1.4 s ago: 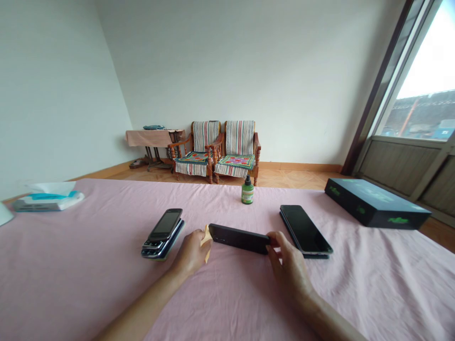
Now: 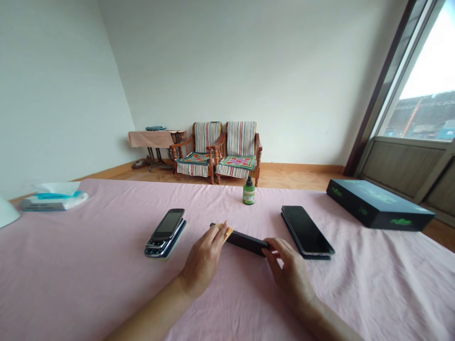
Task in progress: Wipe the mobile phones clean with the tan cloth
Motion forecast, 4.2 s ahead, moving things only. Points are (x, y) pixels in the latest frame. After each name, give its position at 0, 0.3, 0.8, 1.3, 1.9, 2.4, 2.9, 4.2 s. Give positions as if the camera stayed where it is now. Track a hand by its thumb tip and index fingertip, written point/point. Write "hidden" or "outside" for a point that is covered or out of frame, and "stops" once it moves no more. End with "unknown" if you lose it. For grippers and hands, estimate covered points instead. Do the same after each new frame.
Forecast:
tan cloth: (227, 232) (237, 239) (233, 243) (249, 250) (251, 252) (277, 243) (263, 244) (265, 245)
left hand: (224, 239)/(234, 226) (233, 245)/(245, 232) (225, 246)/(235, 237) (232, 251)/(248, 250) (240, 247)/(249, 250) (243, 246)/(243, 248) (238, 242)/(239, 247) (233, 236)/(235, 241)
right hand: (267, 250)/(262, 248) (264, 251)/(258, 250) (267, 250)/(261, 246) (269, 247)/(261, 243) (252, 259)/(244, 251) (287, 241)/(282, 235) (262, 257)/(266, 249) (270, 246)/(259, 230)

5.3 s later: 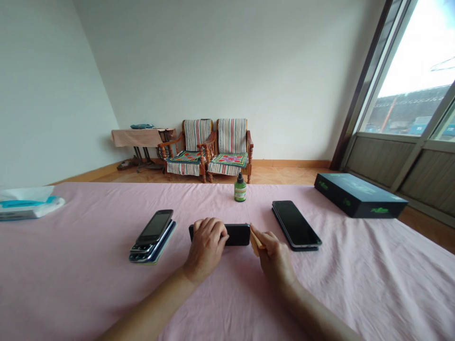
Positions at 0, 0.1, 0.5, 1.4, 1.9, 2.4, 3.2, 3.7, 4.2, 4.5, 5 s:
black smartphone: (226, 234) (226, 234) (223, 235) (234, 235) (228, 236) (235, 243) (236, 241) (226, 240) (230, 242) (235, 240) (234, 242)
tan cloth: (256, 242) (255, 246) (255, 249) (264, 242) (262, 242) (265, 243) (248, 250) (259, 239) (260, 240) (270, 231) (266, 231)
left hand: (225, 234)/(225, 239) (225, 234)/(225, 239) (221, 233)/(223, 227) (236, 252)/(233, 220) (219, 244)/(223, 243) (231, 248)/(233, 249) (231, 246)/(231, 252) (215, 252)/(217, 256) (221, 251)/(220, 261) (222, 252)/(224, 257) (223, 253)/(227, 256)
right hand: (262, 247)/(247, 228) (259, 246)/(246, 235) (256, 247)/(244, 240) (256, 235)/(249, 236) (262, 234)/(255, 232) (269, 242)/(256, 227) (258, 251)/(237, 233) (267, 242)/(249, 226) (261, 237)/(255, 232) (270, 229)/(263, 221) (274, 240)/(253, 224)

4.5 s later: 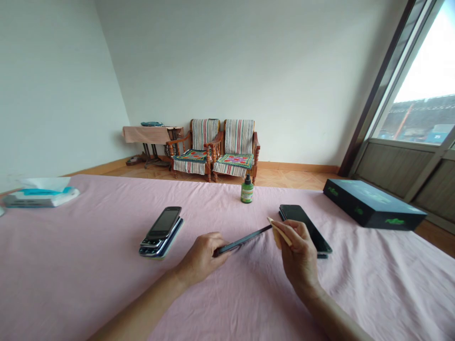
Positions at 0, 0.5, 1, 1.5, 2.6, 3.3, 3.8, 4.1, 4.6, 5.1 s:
black smartphone: (242, 241) (241, 243) (241, 245) (245, 242) (246, 239) (249, 240) (246, 245) (245, 247) (243, 254) (244, 267)
tan cloth: (279, 234) (274, 235) (273, 239) (245, 253) (249, 252) (241, 264) (274, 243) (275, 244) (275, 249) (263, 265)
left hand: (229, 252)/(231, 257) (230, 253)/(234, 257) (230, 253)/(234, 256) (231, 254)/(233, 261) (235, 253)/(238, 258) (233, 257)/(235, 261) (236, 271)/(237, 255) (233, 269)/(239, 244) (217, 246)/(233, 242) (231, 246)/(240, 233)
right hand: (280, 232)/(272, 224) (282, 244)/(262, 227) (286, 249)/(265, 227) (255, 255)/(237, 244) (255, 257)/(236, 245) (253, 265)/(234, 255) (274, 246)/(264, 237) (275, 242)/(267, 235) (271, 248)/(261, 243) (260, 260)/(249, 261)

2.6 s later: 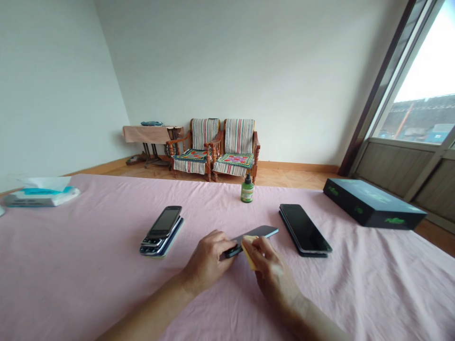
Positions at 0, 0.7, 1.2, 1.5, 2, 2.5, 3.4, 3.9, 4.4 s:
black smartphone: (247, 239) (250, 239) (247, 245) (246, 247) (244, 253) (245, 267) (250, 273) (253, 275) (253, 275)
tan cloth: (250, 251) (242, 263) (275, 243) (276, 243) (276, 248) (264, 265) (249, 244) (249, 241) (250, 240)
left hand: (236, 252)/(239, 258) (234, 256)/(236, 260) (237, 270)/(238, 255) (234, 268)/(240, 244) (217, 245)/(234, 241) (232, 245)/(240, 233) (241, 268)/(249, 267) (256, 307)/(254, 267) (259, 322)/(255, 263)
right hand: (256, 256)/(237, 244) (254, 264)/(235, 254) (275, 245)/(265, 237) (275, 241)/(268, 235) (272, 247)/(262, 242) (261, 259)/(250, 260) (259, 252)/(246, 251) (256, 245)/(244, 244) (254, 245)/(243, 245)

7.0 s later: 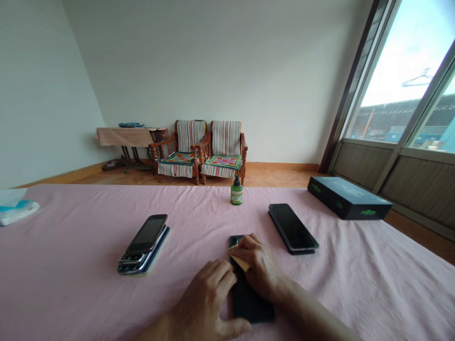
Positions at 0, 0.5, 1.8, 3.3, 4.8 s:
tan cloth: (240, 260) (239, 256) (243, 248) (240, 254) (242, 256)
left hand: (246, 332)/(242, 287) (246, 337)/(242, 288) (249, 339)/(242, 285) (251, 340)/(240, 287) (247, 328)/(241, 286)
right hand: (243, 257)/(231, 262) (243, 256)/(233, 261) (250, 248)/(236, 249) (242, 251)/(227, 250) (241, 252)/(231, 257)

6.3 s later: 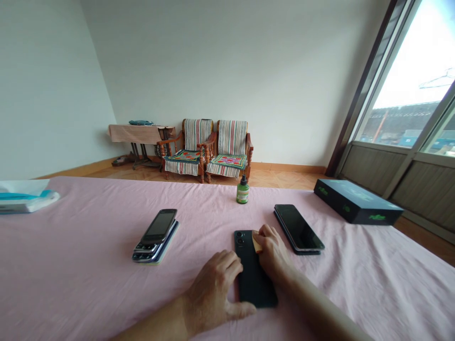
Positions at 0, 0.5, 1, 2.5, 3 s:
tan cloth: (257, 242) (266, 283) (251, 253) (273, 301) (258, 280)
right hand: (263, 243)/(253, 248) (278, 291)/(256, 281) (258, 254)/(243, 256) (286, 312)/(259, 295) (269, 285)/(251, 277)

